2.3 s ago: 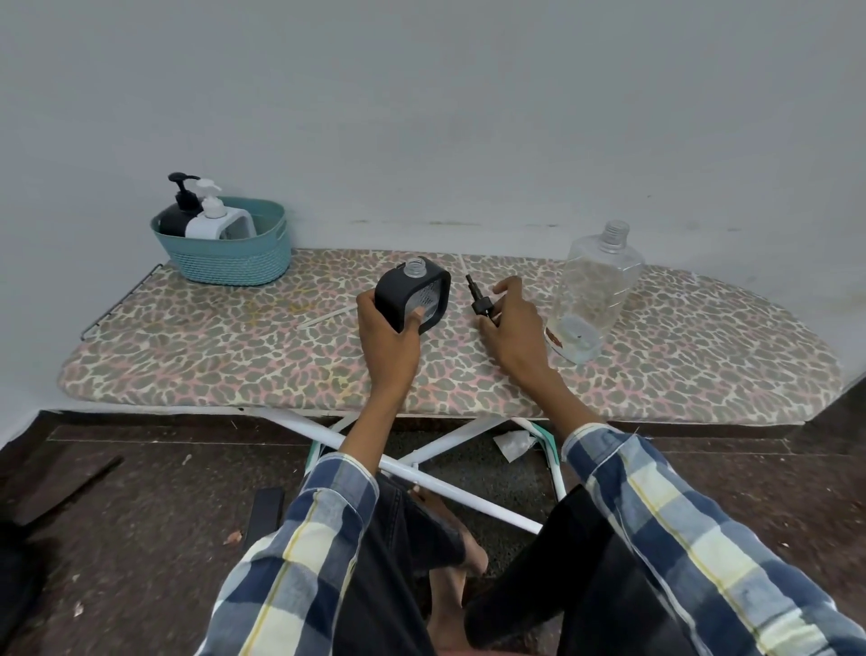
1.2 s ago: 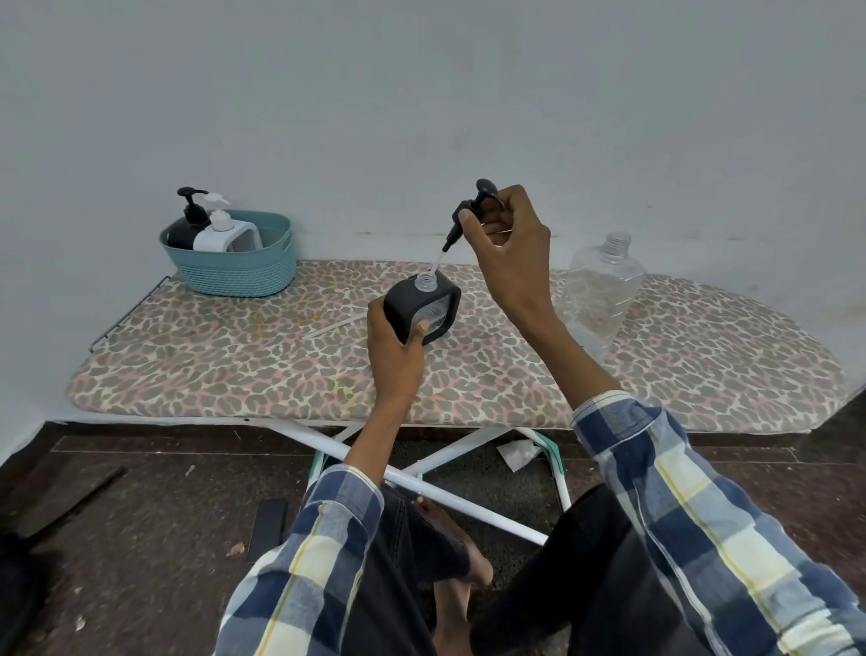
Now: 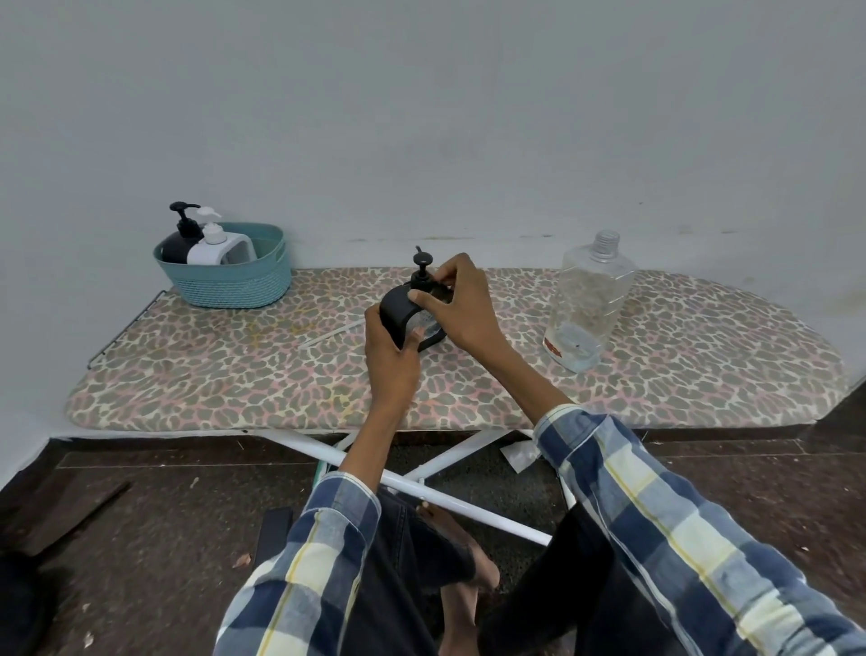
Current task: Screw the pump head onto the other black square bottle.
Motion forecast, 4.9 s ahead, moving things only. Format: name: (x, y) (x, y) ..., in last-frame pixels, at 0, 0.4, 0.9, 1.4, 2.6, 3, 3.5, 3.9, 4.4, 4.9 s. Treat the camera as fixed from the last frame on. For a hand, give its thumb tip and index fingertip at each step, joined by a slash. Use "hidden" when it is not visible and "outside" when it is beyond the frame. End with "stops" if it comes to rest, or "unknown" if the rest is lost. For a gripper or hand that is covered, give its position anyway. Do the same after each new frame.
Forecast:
black square bottle: (413, 315) (414, 315) (415, 314) (413, 315) (421, 319) (447, 328) (442, 324) (440, 327) (417, 335) (387, 331)
black pump head with short tube: (422, 277) (423, 278) (420, 278) (421, 278) (423, 280) (446, 282) (449, 286) (458, 290) (422, 279) (385, 281)
left hand: (416, 325)/(396, 302) (415, 325)/(397, 305) (414, 326)/(394, 302) (415, 326)/(396, 303) (424, 329)/(402, 304) (446, 332)/(425, 309) (458, 336)/(423, 320) (466, 338)/(425, 336) (419, 342)/(390, 289) (410, 347)/(367, 286)
right hand: (412, 293)/(437, 281) (413, 289)/(435, 279) (416, 288)/(429, 278) (409, 291)/(422, 276) (418, 291)/(423, 282) (444, 291)/(438, 291) (441, 294)/(448, 289) (442, 299)/(457, 287) (413, 295)/(404, 288) (391, 256)/(367, 267)

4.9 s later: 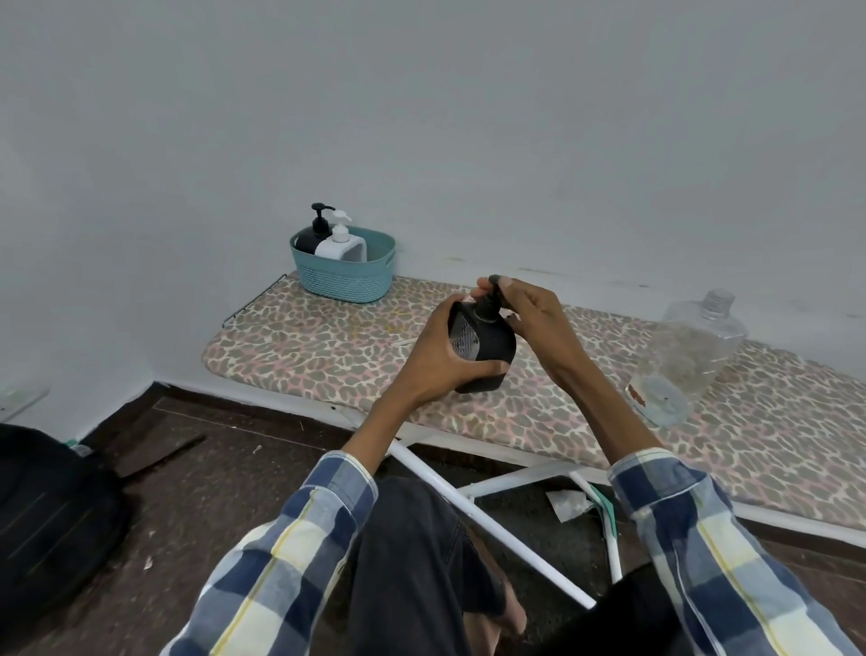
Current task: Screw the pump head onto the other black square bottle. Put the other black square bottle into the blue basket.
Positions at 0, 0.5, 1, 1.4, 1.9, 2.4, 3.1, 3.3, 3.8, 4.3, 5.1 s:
black square bottle: (482, 345) (420, 296) (380, 225) (366, 223) (369, 250) stops
black pump head with short tube: (490, 299) (430, 243) (385, 183) (368, 189) (372, 228) stops
black pump head with long tube: (497, 319) (497, 319) (497, 319) (497, 319) (497, 319) (497, 319) (497, 319) (497, 319) (510, 308) (618, 234) outside
left hand: (504, 363)/(473, 301) (415, 272)/(428, 276) (373, 220)/(358, 212) (366, 226)/(351, 215) (348, 248)/(336, 241) (342, 275)/(304, 239) (409, 299)/(400, 278) (480, 310)/(472, 296) (514, 315)/(507, 306) (604, 249)/(606, 222) (763, 367)/(690, 299)
right hand: (505, 277)/(480, 284) (420, 302)/(441, 258) (376, 243)/(406, 188) (353, 243)/(389, 196) (353, 263)/(374, 234) (362, 277)/(385, 238) (443, 280)/(446, 266) (500, 292)/(494, 284) (536, 319)/(538, 322) (601, 238)/(601, 240) outside

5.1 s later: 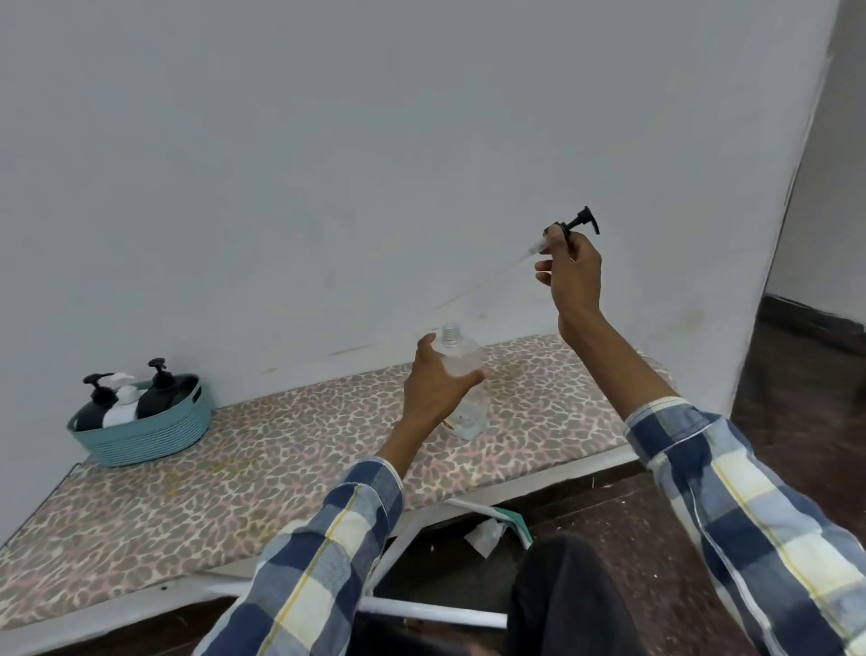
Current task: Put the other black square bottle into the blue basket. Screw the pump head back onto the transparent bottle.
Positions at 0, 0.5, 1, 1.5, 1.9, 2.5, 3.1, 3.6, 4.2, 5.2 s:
black pump head with long tube: (558, 235) (496, 243) (434, 264) (365, 344) (333, 349) (336, 346) (328, 348) (332, 348) stops
transparent bottle: (461, 380) (383, 373) (348, 397) (354, 392) (340, 400) stops
left hand: (492, 367)/(438, 336) (407, 364)/(362, 329) (369, 400)/(337, 357) (371, 400)/(337, 358) (358, 398)/(318, 360) stops
right hand: (555, 228)/(543, 242) (497, 235)/(486, 247) (431, 262)/(428, 272) (362, 352)/(366, 343) (339, 356)/(328, 341) (339, 352)/(339, 349) (332, 359)/(335, 335) (327, 360)/(333, 342) (340, 360)/(336, 348) (340, 359)/(335, 342)

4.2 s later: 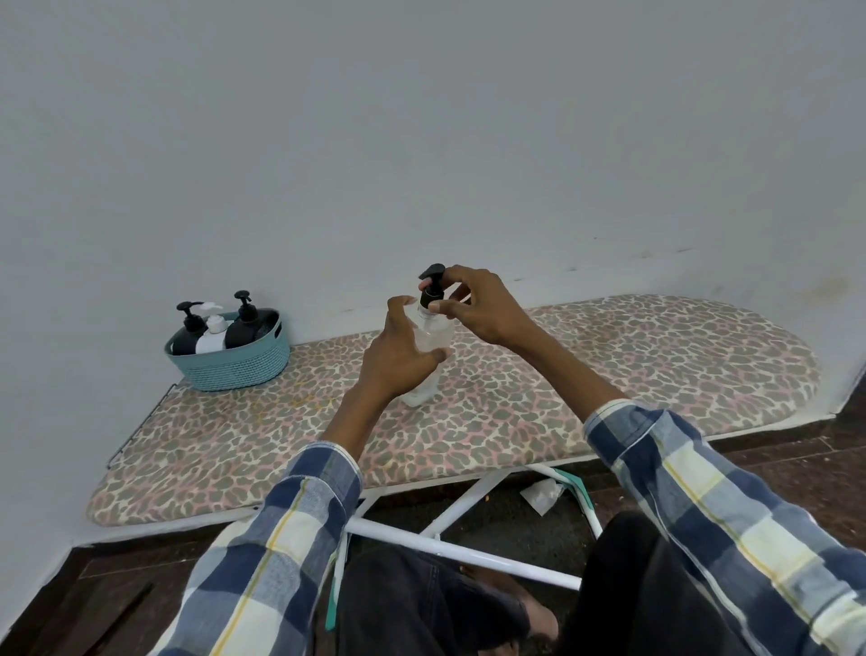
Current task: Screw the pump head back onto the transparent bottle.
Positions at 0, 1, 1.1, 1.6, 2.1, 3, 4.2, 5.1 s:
black pump head with long tube: (432, 292) (431, 292) (430, 294) (427, 296) (431, 294) (432, 291) (392, 289) (358, 293)
transparent bottle: (426, 346) (425, 346) (425, 346) (424, 348) (425, 349) (426, 347) (403, 344) (370, 348)
left hand: (447, 349)/(411, 303) (446, 347)/(410, 302) (446, 349)/(410, 303) (444, 351)/(408, 303) (447, 351)/(412, 303) (453, 345)/(411, 302) (430, 374)/(389, 336) (387, 381)/(360, 339)
right hand: (432, 305)/(429, 292) (434, 305)/(428, 285) (431, 304)/(434, 289) (424, 306)/(434, 293) (422, 304)/(426, 294) (427, 302)/(420, 288) (396, 282)/(395, 255) (363, 355)/(367, 310)

